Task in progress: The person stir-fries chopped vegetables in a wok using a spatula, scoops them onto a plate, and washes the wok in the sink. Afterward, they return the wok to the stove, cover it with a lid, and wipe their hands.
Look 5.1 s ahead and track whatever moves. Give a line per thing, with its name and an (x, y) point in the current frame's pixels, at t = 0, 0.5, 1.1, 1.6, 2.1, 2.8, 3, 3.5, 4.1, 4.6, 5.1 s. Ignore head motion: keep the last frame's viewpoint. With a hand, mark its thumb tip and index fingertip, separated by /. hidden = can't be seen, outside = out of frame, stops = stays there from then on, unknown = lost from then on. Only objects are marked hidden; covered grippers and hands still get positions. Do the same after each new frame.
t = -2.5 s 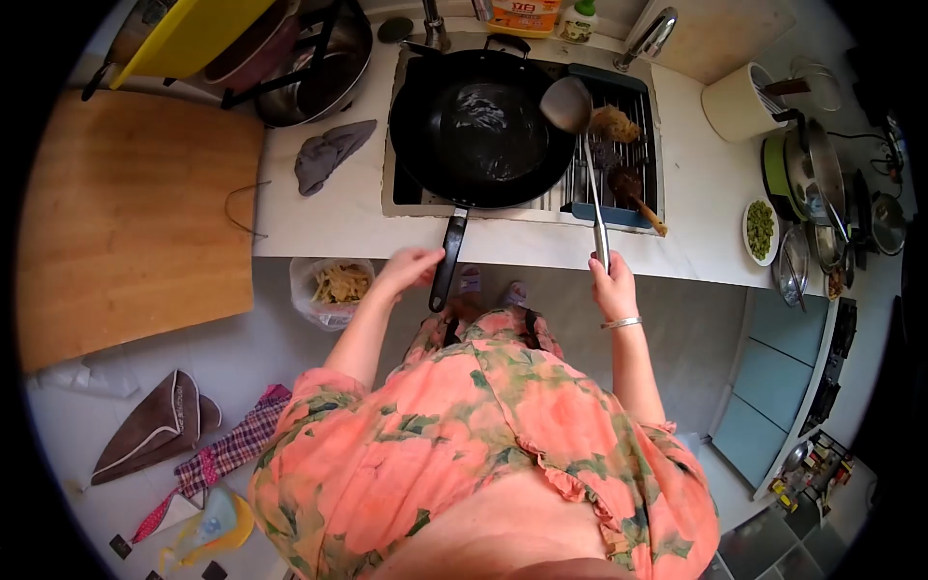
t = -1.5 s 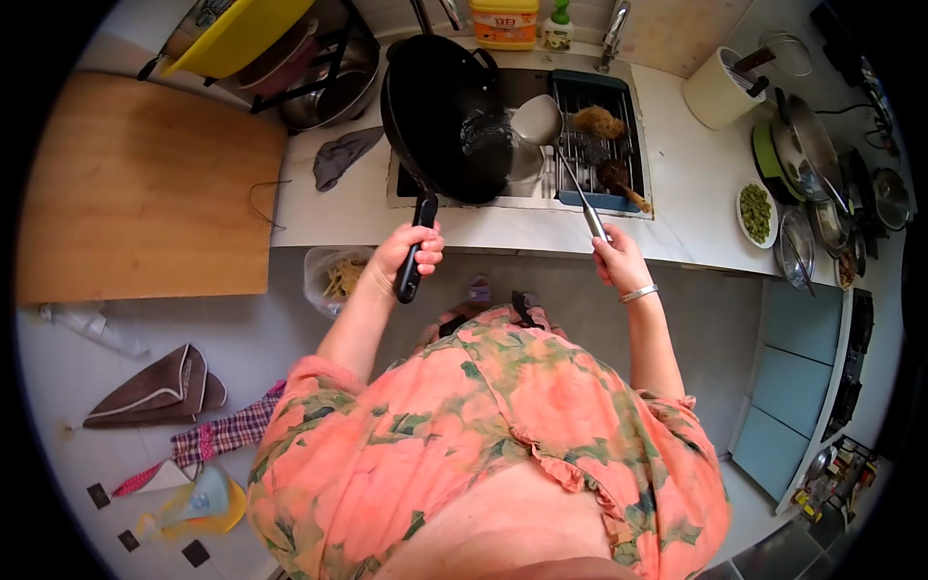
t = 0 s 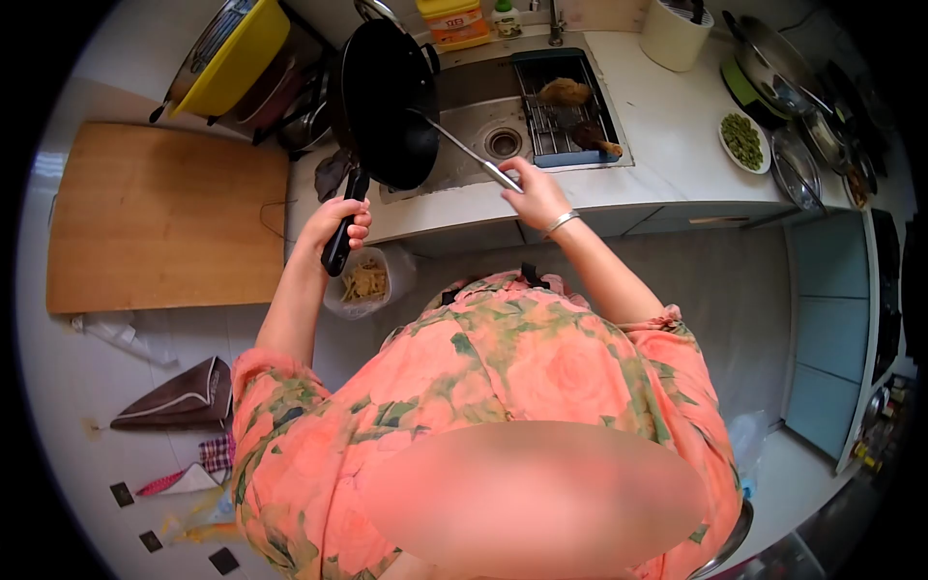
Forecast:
black wok: (386, 104) (364, 111) (390, 160) (745, 252) (870, 313) (906, 343) hidden hidden (905, 342) stops
metal spatula: (458, 144) (415, 174) (443, 185) (739, 283) (866, 339) hidden hidden hidden hidden (901, 358) (901, 358)
left hand: (364, 202)/(363, 200) (338, 206)/(333, 211) (346, 267)/(360, 262) (607, 377)/(627, 366) (835, 323)/(836, 329) (901, 332)/(900, 338) unknown
right hand: (505, 189)/(506, 168) (446, 225)/(448, 207) (483, 256)/(491, 235) (741, 395)/(745, 364) (848, 396)/(848, 388) (893, 400)/(891, 399) unknown

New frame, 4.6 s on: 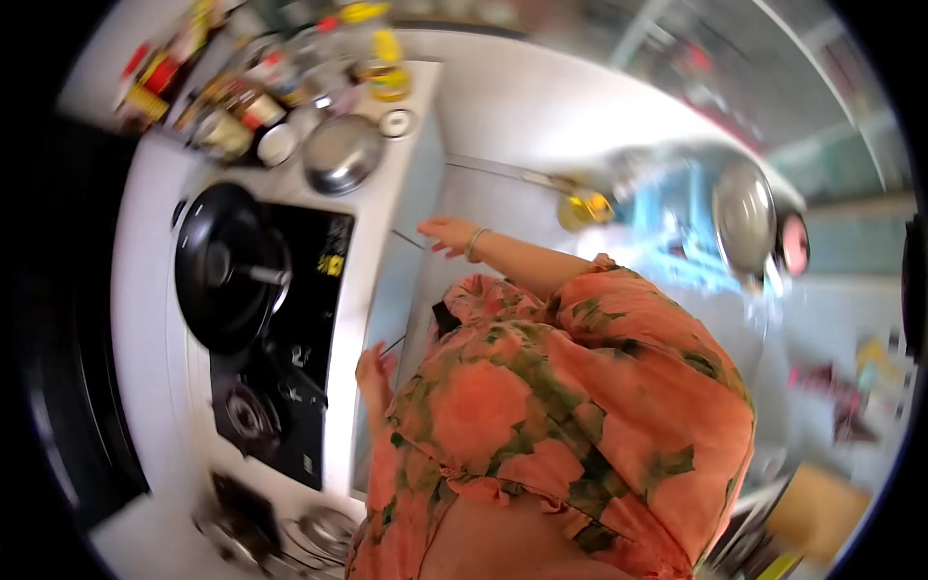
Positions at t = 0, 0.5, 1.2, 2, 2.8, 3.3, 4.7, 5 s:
large steel wok lid: (744, 216) (744, 216) (728, 190) (417, 56) (214, 271) stops
left hand: (377, 337)/(377, 325) (544, 219)/(539, 212) (685, 199)/(681, 205) (347, 119)/(357, 95) (174, 272)/(164, 273) (240, 468)/(206, 481) (721, 484)/(732, 491) (718, 362)/(727, 365)
right hand: (412, 227)/(414, 239) (701, 220)/(676, 215) (744, 233)/(736, 231) (600, 148)/(535, 159) unknown

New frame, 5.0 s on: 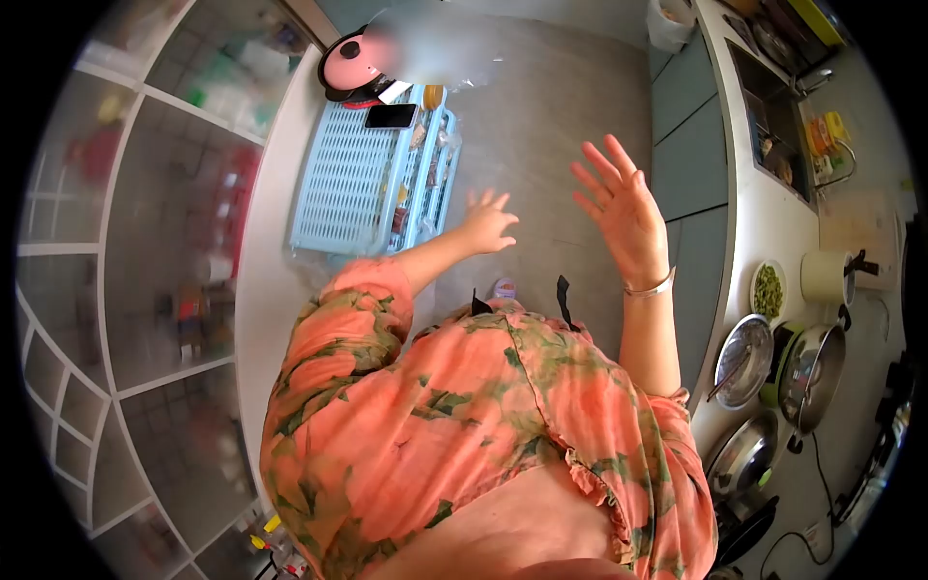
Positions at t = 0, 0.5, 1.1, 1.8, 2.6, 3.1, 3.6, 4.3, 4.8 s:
shallow steel bowl: (742, 361) (742, 361) (742, 361) (739, 359) (784, 105) (756, 96) stops
pair of dark chopsticks: (731, 376) (731, 376) (731, 376) (727, 369) (787, 113) (758, 101) (759, 100) hidden hidden
left hand: (516, 232)/(525, 209) (406, 107)/(393, 108) (512, 154)/(506, 154) (539, 125)/(538, 126) (571, 85)/(568, 87) (621, 63)/(613, 66) (602, 57)/(593, 58) outside (597, 22)/(598, 20)
right hand: (638, 170)/(600, 144) (628, 238)/(627, 229) (711, 285)/(698, 280) (714, 367)/(711, 371) (784, 129)/(783, 129) (757, 107)/(751, 111) (773, 88)/(769, 96) outside outside

